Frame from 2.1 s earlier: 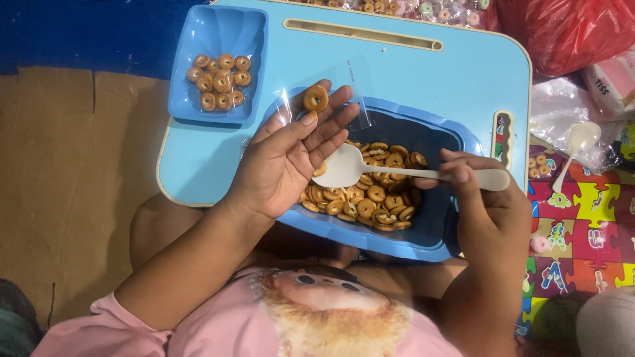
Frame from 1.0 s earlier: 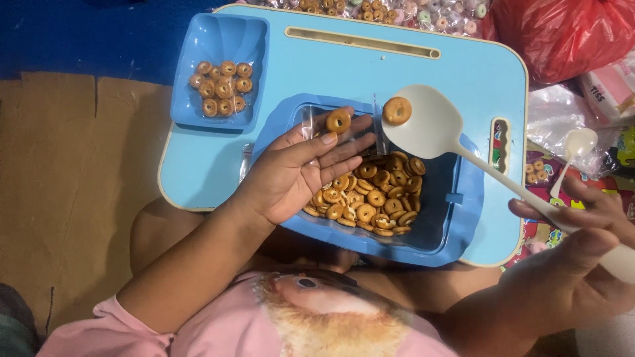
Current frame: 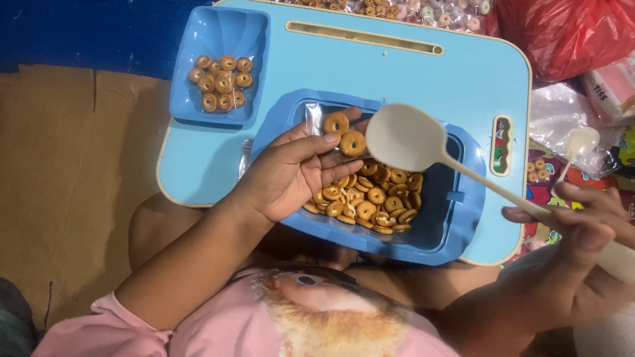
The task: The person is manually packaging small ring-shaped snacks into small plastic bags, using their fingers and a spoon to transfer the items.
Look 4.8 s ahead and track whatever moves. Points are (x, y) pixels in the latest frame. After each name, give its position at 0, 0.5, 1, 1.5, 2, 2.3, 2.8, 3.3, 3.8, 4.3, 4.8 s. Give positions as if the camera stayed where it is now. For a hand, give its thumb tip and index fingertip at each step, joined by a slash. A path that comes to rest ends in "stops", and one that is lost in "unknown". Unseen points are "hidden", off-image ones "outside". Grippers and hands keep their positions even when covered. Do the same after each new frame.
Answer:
white plastic spoon: (476, 177) (471, 180) (468, 179) (463, 180) (460, 182) (459, 181) (485, 170) (403, 186) (384, 188) (391, 181) (392, 188)
small clear plastic snack bag: (341, 132) (344, 143) (344, 144) (341, 145) (338, 146) (336, 145) (322, 105) stops
ring-shaped biscuit: (352, 144) (346, 155) (344, 158) (338, 159) (333, 159) (332, 159) (301, 131) stops
left hand: (334, 138)/(352, 114) (338, 138)/(366, 127) (342, 139)/(364, 132) (340, 141)/(361, 134) (337, 141)/(343, 144) (340, 138)/(344, 142) (301, 103)/(331, 89) stops
right hand: (598, 223)/(565, 216) (600, 215)/(566, 214) (589, 207)/(551, 209) (578, 202)/(548, 205) (562, 200)/(535, 205) (558, 197)/(534, 202) (624, 242)/(575, 223) (441, 201)/(435, 201) (410, 205)/(410, 200) (421, 196)/(418, 192) (417, 211)/(421, 202)

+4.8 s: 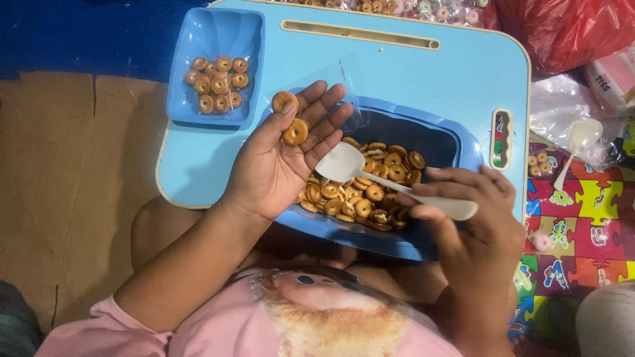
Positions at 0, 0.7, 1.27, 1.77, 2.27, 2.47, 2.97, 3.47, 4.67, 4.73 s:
white plastic spoon: (387, 183) (371, 187) (449, 158) (467, 163) (476, 185) (467, 191) (470, 182) (490, 179) (404, 180) (401, 180)
small clear plastic snack bag: (316, 103) (313, 102) (314, 103) (334, 124) (336, 127) (337, 137) (343, 139) (340, 126) (330, 117) (330, 117)
ring-shaped biscuit: (295, 131) (292, 131) (293, 131) (316, 143) (316, 144) (320, 150) hidden hidden (310, 146) (310, 146)
ring-shaped biscuit: hidden hidden (365, 96) (400, 91) (351, 137) (346, 145) (349, 137) (340, 120) (329, 108) (329, 108)
left hand: (293, 105)/(322, 88) (288, 104)/(319, 85) (290, 105)/(321, 86) (318, 118)/(350, 109) (320, 120)/(352, 114) (326, 126)/(353, 122) (339, 145)/(347, 142) (328, 136)/(356, 123) (321, 128)/(347, 110) (321, 128)/(346, 110)
right hand: (413, 207)/(417, 197) (404, 206)/(391, 200) (527, 191)/(509, 182) (544, 224)/(521, 201) (572, 261)/(536, 230) (565, 273)/(534, 229) (575, 233)/(534, 223) (603, 243)/(548, 224) (452, 181)/(434, 188) (452, 179)/(434, 186)

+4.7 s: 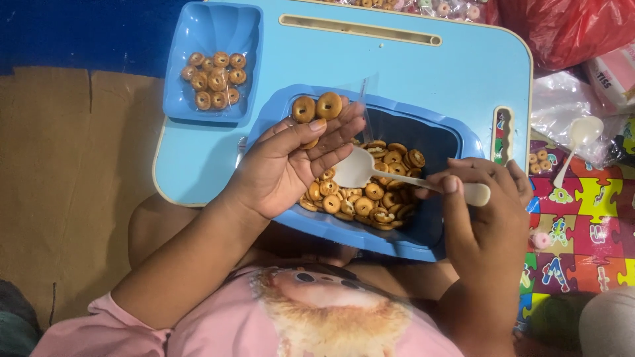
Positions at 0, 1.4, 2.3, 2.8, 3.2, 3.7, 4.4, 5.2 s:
white plastic spoon: (402, 178) (400, 178) (416, 181) (407, 178) (406, 181) (453, 172) (476, 179) (467, 181)
small clear plastic snack bag: (330, 114) (329, 114) (329, 115) (329, 116) (328, 116) (328, 113) (336, 130) (334, 134)
ring-shaped biscuit: (329, 105) (330, 105) (330, 107) (330, 108) (329, 108) (328, 104) (344, 119) (345, 121)
ring-shaped biscuit: hidden hidden hidden (330, 202) (328, 203) (358, 167) (380, 128) (343, 151)
left hand: (321, 126)/(347, 107) (321, 126)/(349, 111) (321, 126)/(347, 108) (322, 126)/(348, 108) (322, 127)/(347, 110) (321, 125)/(345, 106) (333, 136)/(354, 120) (334, 139)/(344, 135)
right hand: (454, 178)/(436, 185) (445, 187)/(428, 185) (483, 172)/(464, 179) (471, 180)/(449, 178) (471, 172)/(447, 172) (549, 170)/(524, 176) (586, 256)/(544, 218) (594, 253)/(550, 218)

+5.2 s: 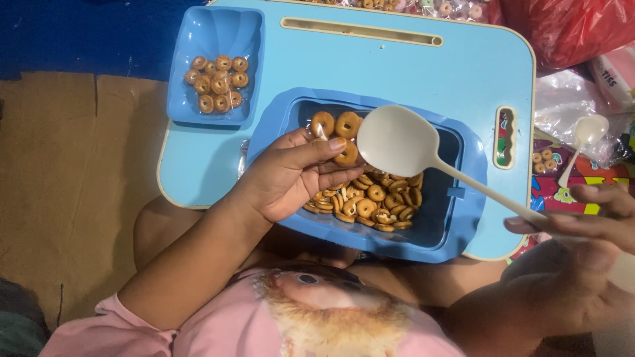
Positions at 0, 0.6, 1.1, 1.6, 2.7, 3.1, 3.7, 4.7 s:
white plastic spoon: (471, 183) (402, 180) stops
small clear plastic snack bag: (337, 137) (330, 123) (359, 158) (376, 200) (379, 207) (383, 209) (380, 201) (380, 206)
ring-shaped biscuit: (348, 124) (332, 110) (358, 145) hidden hidden hidden hidden hidden
ring-shaped biscuit: (346, 154) (336, 139) (363, 174) hidden hidden hidden hidden hidden
left hand: (338, 142)/(348, 138) (329, 132)/(342, 105) (354, 170)/(373, 140) (368, 214)/(372, 189) (374, 212)/(395, 169) (373, 212)/(388, 186) (367, 187)/(391, 178) (367, 186)/(393, 182)
right hand: (600, 256)/(556, 220) (455, 177)/(460, 179) (399, 231)/(443, 197) (402, 217)/(410, 217) (402, 216)/(426, 198) (413, 208)/(432, 188) (421, 196)/(442, 179) (418, 200)/(449, 183)

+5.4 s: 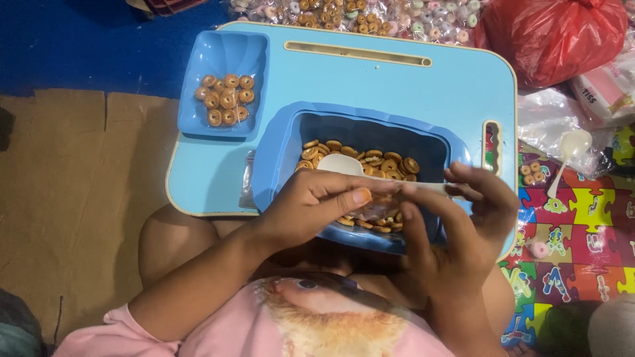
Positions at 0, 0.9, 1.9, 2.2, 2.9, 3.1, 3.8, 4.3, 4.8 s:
small clear plastic snack bag: (377, 203) (409, 281) (418, 295) (389, 222) (367, 198) (363, 196) (343, 176) (355, 185) (370, 212)
left hand: (367, 197)/(392, 186) (403, 306)/(379, 303) (412, 294)/(439, 276) (370, 209)/(407, 206) (344, 182)/(379, 174) (341, 181)/(377, 172) (319, 164)/(347, 154) (335, 173)/(365, 166) (352, 203)/(378, 190)
right hand: (411, 203)/(409, 191) (396, 305)/(438, 279) (580, 267)/(577, 244) (632, 232)/outside (554, 178)/(539, 169) (578, 184)/(574, 165) (536, 179)/(552, 168) (528, 197)/(549, 206) (394, 214)/(395, 204)

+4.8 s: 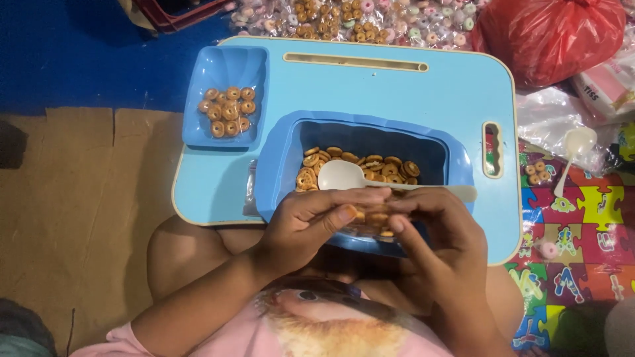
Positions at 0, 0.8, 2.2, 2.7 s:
small clear plastic snack bag: (371, 218) (374, 221) (362, 245) (361, 252)
left hand: (353, 209)/(378, 196) (360, 220)/(375, 188) (349, 229)/(375, 220) (348, 234)/(377, 227)
right hand: (395, 220)/(396, 209) (403, 220)/(404, 210) (409, 239)/(401, 232) (410, 262)/(388, 249)

